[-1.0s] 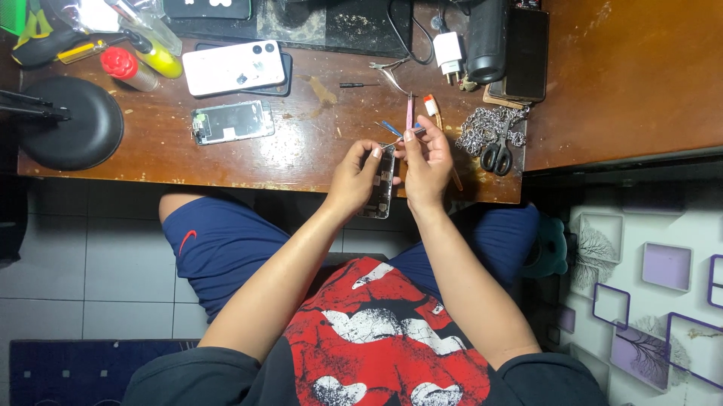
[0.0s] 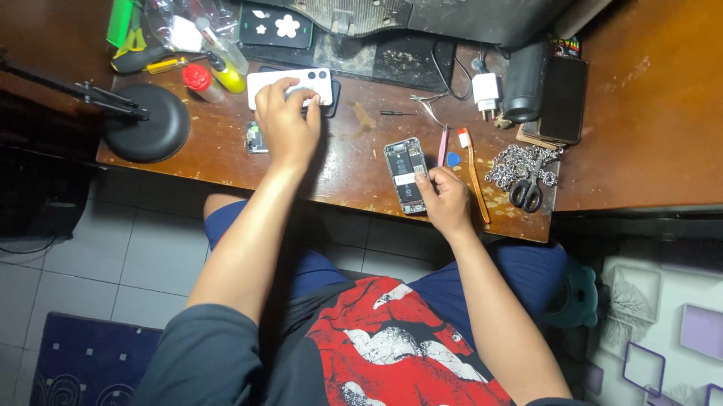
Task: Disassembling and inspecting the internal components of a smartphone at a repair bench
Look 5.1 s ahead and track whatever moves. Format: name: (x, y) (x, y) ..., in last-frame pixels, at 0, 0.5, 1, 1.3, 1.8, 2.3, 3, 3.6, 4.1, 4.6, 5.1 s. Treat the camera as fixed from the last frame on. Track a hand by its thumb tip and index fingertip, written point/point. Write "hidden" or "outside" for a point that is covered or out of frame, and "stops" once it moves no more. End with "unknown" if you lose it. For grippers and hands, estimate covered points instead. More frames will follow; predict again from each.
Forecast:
left hand: (314, 99)/(311, 101) (314, 101)/(313, 101) (313, 100)/(313, 102) (311, 94)/(312, 97) (299, 94)/(305, 97) (308, 121)/(301, 106) (372, 157)/(371, 135) (398, 157)/(402, 158) (396, 162)/(400, 154) (393, 159)/(402, 158) (397, 162)/(407, 164)

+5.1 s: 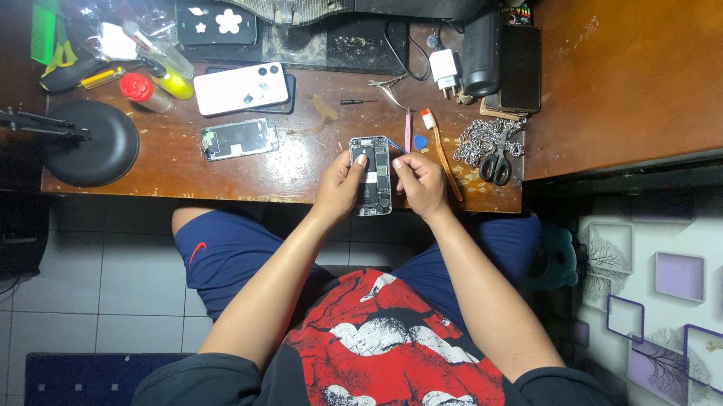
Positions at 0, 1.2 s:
small blue-handled screwdriver: (399, 151) (404, 171)

